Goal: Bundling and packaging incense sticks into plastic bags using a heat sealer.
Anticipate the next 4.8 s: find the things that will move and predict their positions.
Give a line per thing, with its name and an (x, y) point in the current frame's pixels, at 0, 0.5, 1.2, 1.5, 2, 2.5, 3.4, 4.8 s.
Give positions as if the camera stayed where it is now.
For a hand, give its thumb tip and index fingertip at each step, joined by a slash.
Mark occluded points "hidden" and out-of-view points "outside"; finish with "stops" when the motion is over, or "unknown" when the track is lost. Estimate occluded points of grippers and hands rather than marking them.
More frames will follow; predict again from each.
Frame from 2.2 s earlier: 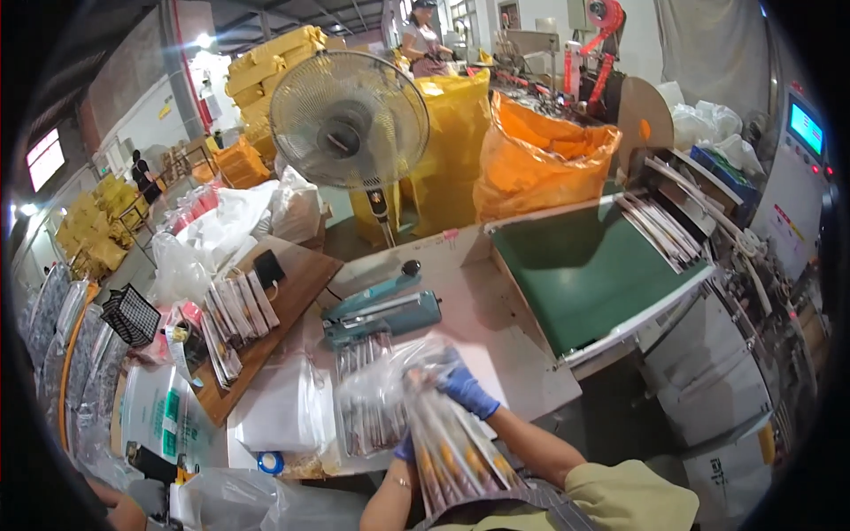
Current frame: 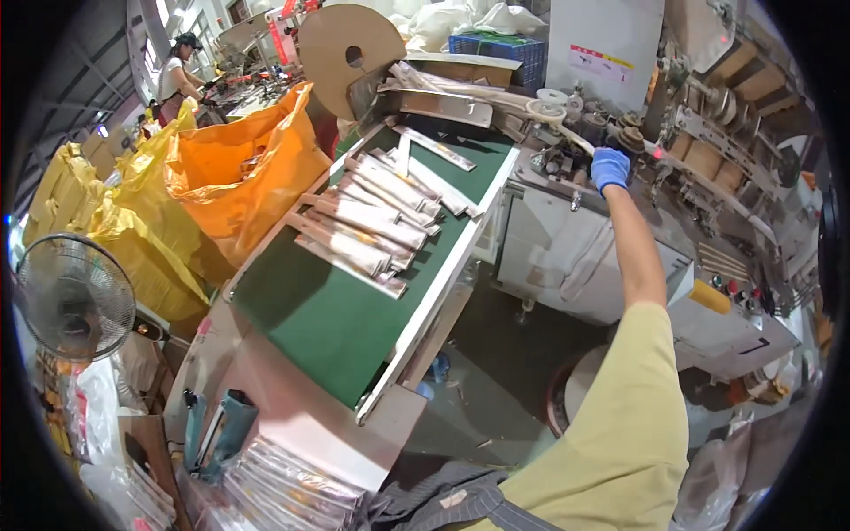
bundle of wrapped sticks: (372, 219) (372, 219) (377, 204) (360, 206) (358, 220) (371, 221) (386, 233) (303, 315)
long paper wrapper strip: (564, 133) (575, 356) hidden hidden hidden hidden hidden hidden
left hand: outside (358, 362)/(353, 341) (385, 231)/(348, 209) (367, 263)/(337, 236) (369, 259)/(334, 234) (389, 244)/(344, 219) (390, 235)/(345, 214) (153, 484)/(155, 490)
right hand: (605, 154)/(605, 158) (596, 451)/(597, 452) (444, 132)/(474, 111) (435, 143)/(468, 127) (441, 150)/(437, 133) (441, 132)/(457, 120) (429, 145)/(439, 141) (528, 424)/(525, 426)

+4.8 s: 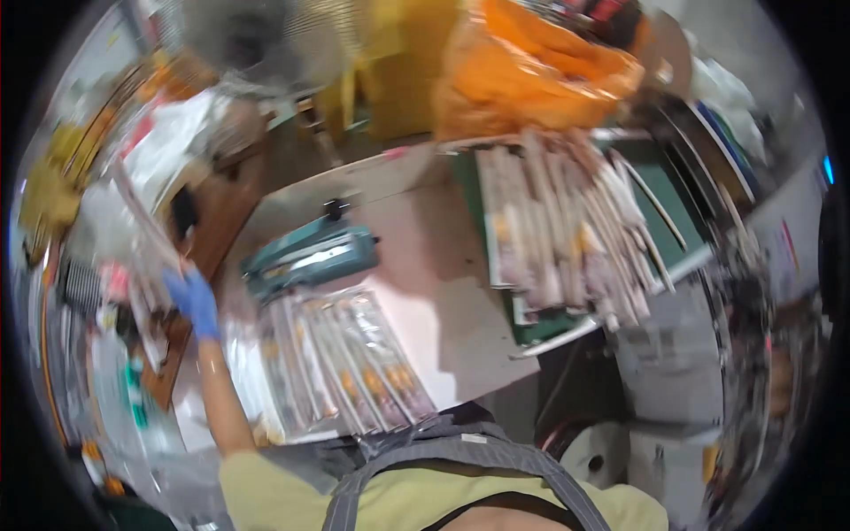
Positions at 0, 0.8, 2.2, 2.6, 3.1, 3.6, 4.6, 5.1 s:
bundle of wrapped sticks: (558, 232) (558, 232) (455, 301) (453, 377) (439, 255) (478, 267) (406, 460) (364, 475)
left hand: (184, 260)/(178, 266) (386, 420)/(368, 397) (448, 280)/(400, 268) (474, 407)/(435, 369) (457, 234)/(439, 240) (466, 350)/(430, 270) (371, 418)/(378, 406) (263, 397)/(260, 397)
right hand: (594, 438)/(587, 438) (640, 395)/(644, 389) (474, 243)/(495, 241) (471, 388)/(462, 372) (463, 220)/(453, 233) (475, 346)/(476, 294) (373, 387)/(365, 385) (312, 407)/(313, 408)

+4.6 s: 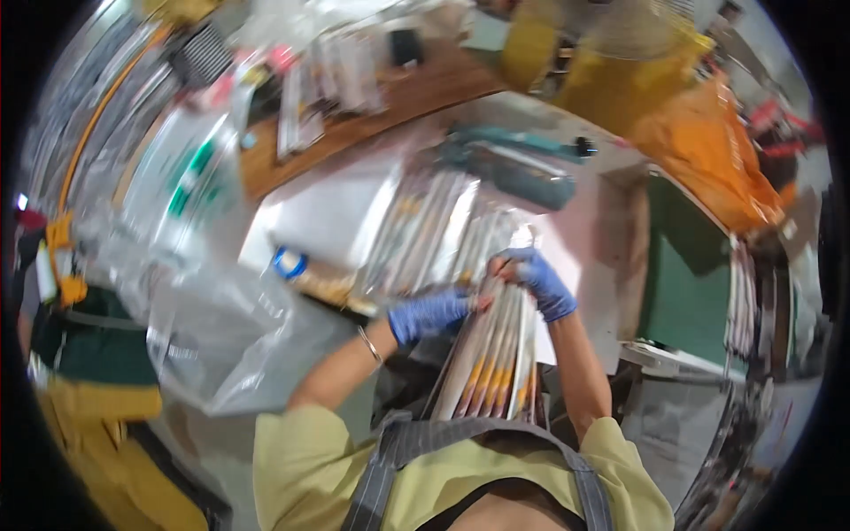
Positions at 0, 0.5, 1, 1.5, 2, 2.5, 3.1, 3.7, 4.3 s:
bundle of wrapped sticks: (494, 352) (440, 349) (444, 349) (447, 358) (518, 371) (633, 293) (643, 237) (519, 225) (501, 208)
clear plastic bag: hidden (299, 211) (297, 250) (329, 280) (535, 300) (677, 310) (674, 219) (534, 198) (506, 193)
teal heat sealer: (511, 162) (511, 162) (511, 162) (511, 162) (511, 162) (511, 162) (511, 162) (522, 145) (510, 147)
left hand: (482, 300)/(482, 298) (373, 232)/(367, 231) (379, 253)/(370, 253) (407, 301)/(428, 274) (536, 317)/(540, 299) (560, 230)/(583, 216) (609, 255)/(611, 222) (503, 196)/(506, 203) (485, 191)/(483, 195)
right hand: (509, 272)/(497, 270) (432, 262)/(426, 265) (442, 259)/(440, 266) (427, 255)/(422, 255) (565, 314)/(539, 317) (640, 322)/(646, 314) (613, 197)/(617, 187) (578, 115)/(583, 112) (573, 151)/(570, 148)

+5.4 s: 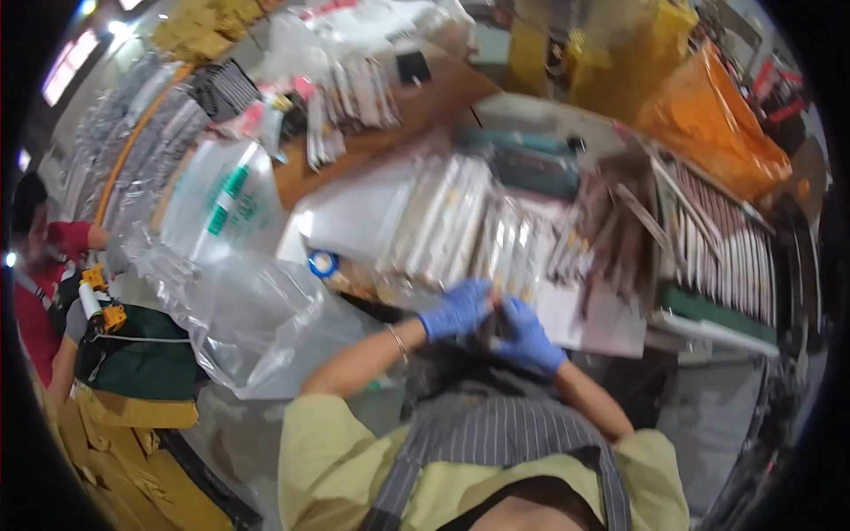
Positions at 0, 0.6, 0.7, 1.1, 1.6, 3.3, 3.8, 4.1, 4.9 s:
bundle of wrapped sticks: (511, 252) (539, 254) (549, 243) (549, 239) (544, 249) (515, 226) (465, 216) (466, 248) (287, 345)
clear plastic bag: (511, 246) (541, 241) (551, 234) (550, 231) (542, 238) (517, 221) (465, 208) (465, 239) (287, 345)
bundle of wrapped sticks: (436, 223) (436, 223) (436, 223) (436, 223) (436, 223) (436, 223) (436, 221) (443, 253) (295, 364)
clear plastic bag: (436, 219) (436, 219) (436, 219) (436, 219) (436, 219) (436, 219) (438, 214) (443, 246) (295, 364)
large clear plastic sack: (266, 325) (266, 325) (266, 325) (266, 325) (266, 325) (266, 325) (266, 325) (266, 325) (294, 348)
left hand: (496, 299)/(491, 296) (469, 162)/(467, 145) (504, 175)/(508, 147) (506, 226)/(495, 189) (522, 231)/(518, 212) (493, 232)/(479, 206) (472, 196)/(449, 164) (465, 234)/(431, 200) (233, 365)/(225, 344)
right hand: (496, 331)/(499, 296) (601, 199)/(605, 194) (598, 197)/(603, 190) (614, 197)/(611, 195) (564, 230)/(569, 174) (566, 161)/(576, 154) (489, 217)/(486, 215) (492, 238)/(479, 235) (314, 364)/(302, 340)

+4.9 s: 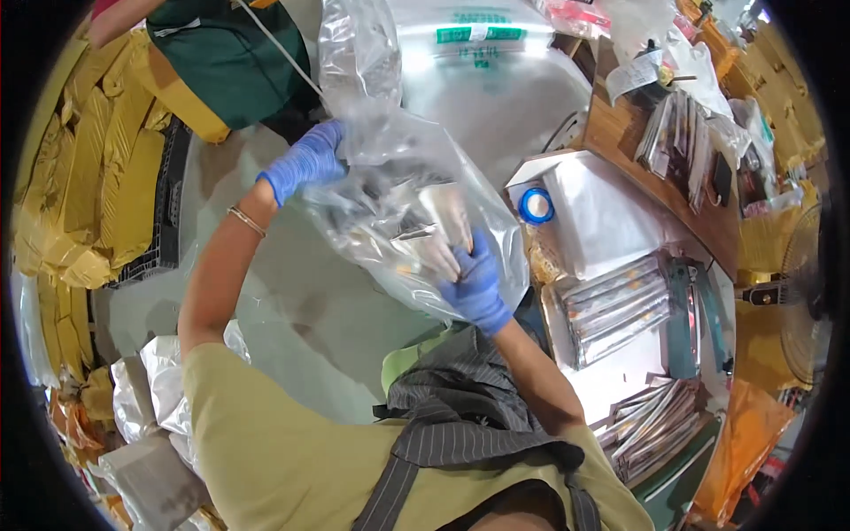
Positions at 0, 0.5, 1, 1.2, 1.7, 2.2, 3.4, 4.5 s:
bundle of wrapped sticks: (436, 228) (415, 257) (480, 285) stops
clear plastic bag: (436, 228) (415, 257) (480, 285) stops
bundle of wrapped sticks: (653, 427) (655, 416) (656, 403) (636, 400) (655, 398) (628, 381) (616, 399) (686, 396)
large clear plastic sack: (405, 212) (429, 230) stops
left hand: (338, 166)/(348, 135) (384, 174)/(375, 121) (641, 376)/(656, 358) (563, 408)/(581, 395) (663, 406)/(665, 386) (622, 393)/(640, 351) (609, 382)/(640, 332) (642, 415)/(674, 367)
right hand: (434, 270)/(450, 238) (410, 284)/(416, 267) (671, 416)/(668, 431) (666, 416)/(660, 435) (662, 401)/(650, 398) (612, 385)/(609, 383) (616, 482)/(630, 470) (648, 421)/(685, 399)

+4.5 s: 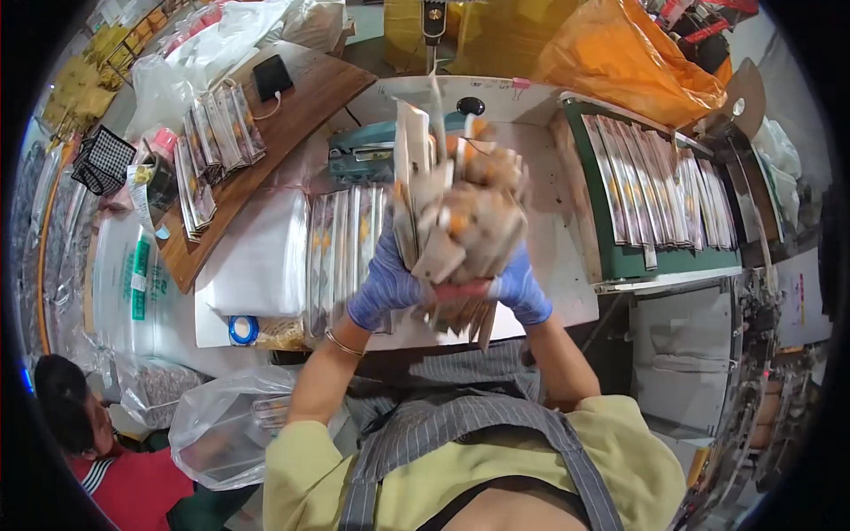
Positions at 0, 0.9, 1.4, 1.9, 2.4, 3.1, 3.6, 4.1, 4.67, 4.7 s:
bundle of wrapped sticks: (458, 219) (439, 358) (425, 359) (423, 367) (415, 378) (447, 362) (426, 199) (442, 217) (482, 239) (480, 239)
clear plastic bag: hidden hidden (266, 245) (283, 264) (290, 280) (444, 304) (425, 187) (441, 197) (482, 239) (480, 239)
left hand: (457, 293)/(432, 213) (405, 309)/(409, 295) (303, 276)/(300, 270) (317, 304)/(309, 291) (363, 350)/(358, 320) (414, 361)/(427, 360) (342, 151)/(335, 119) (405, 204)/(364, 179) (491, 252)/(508, 231) (491, 250)/(507, 231)
right hand: (464, 291)/(476, 207) (414, 274)/(404, 279) (385, 283)/(380, 287) (385, 281)/(379, 289) (348, 297)/(344, 251) (493, 340)/(476, 358) (508, 156)/(501, 155) (489, 157)/(494, 124) (561, 134)/(563, 119) (570, 147)/(570, 136)

